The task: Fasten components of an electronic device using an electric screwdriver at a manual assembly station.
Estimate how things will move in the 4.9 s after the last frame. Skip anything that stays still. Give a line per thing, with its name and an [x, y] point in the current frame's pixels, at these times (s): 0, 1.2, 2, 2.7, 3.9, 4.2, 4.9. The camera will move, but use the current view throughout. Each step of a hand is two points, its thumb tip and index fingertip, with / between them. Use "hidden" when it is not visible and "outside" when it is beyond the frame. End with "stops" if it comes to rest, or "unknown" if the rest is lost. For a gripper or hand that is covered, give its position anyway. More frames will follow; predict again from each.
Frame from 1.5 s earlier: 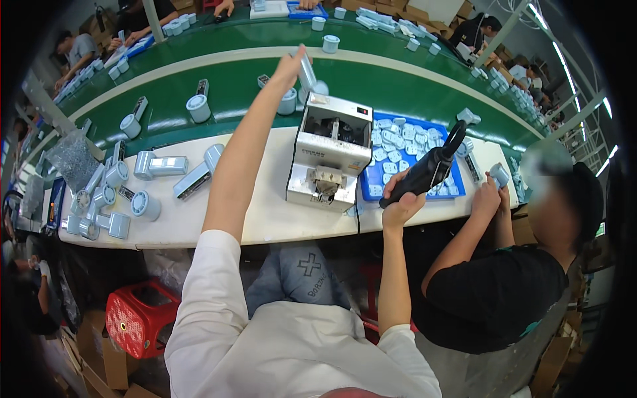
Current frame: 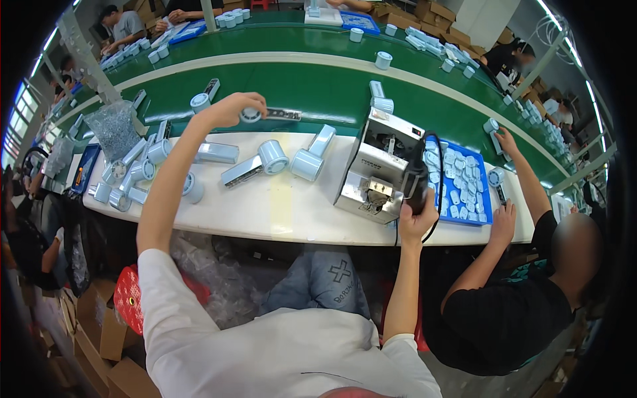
black electric screwdriver: [416, 177] [463, 153] [453, 151] [352, 294] [434, 141] [457, 161] [398, 144]
light blue handheld fan with open handle: [267, 114] hidden [237, 138] stops
light blue handheld fan with open handle: [204, 98] [257, 95] [338, 221] [357, 245] [344, 226] stops
small light blue end cap: hidden hidden hidden [364, 245] [339, 218] stops
left hand: [239, 119]/[264, 116] [273, 105]/[270, 77] [348, 214]/[338, 196] [370, 258]/[367, 234] [351, 234]/[345, 206] stops
right hand: [406, 206]/[418, 190] [451, 170]/[461, 173] [455, 175]/[464, 169] [374, 268]/[381, 262] [449, 165]/[400, 149] [503, 181]/[426, 152] [477, 174]/[352, 130]

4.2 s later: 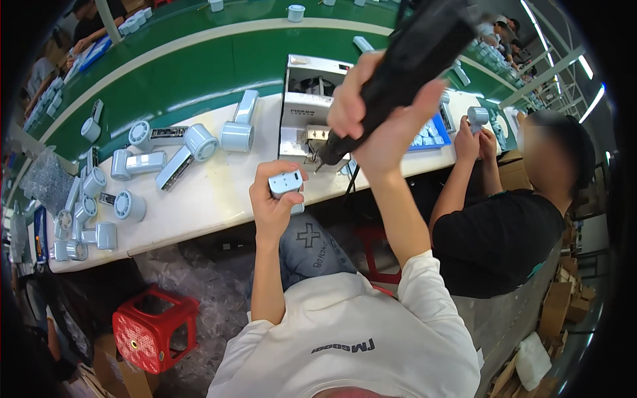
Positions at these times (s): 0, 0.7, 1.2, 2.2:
black electric screwdriver: [398, 78] [312, 62] [306, 71] [391, 80]
right hand: [461, 88]/[358, 77] [436, 62]/[258, 73] [384, 46]/[258, 92] [448, 94]/[346, 86]

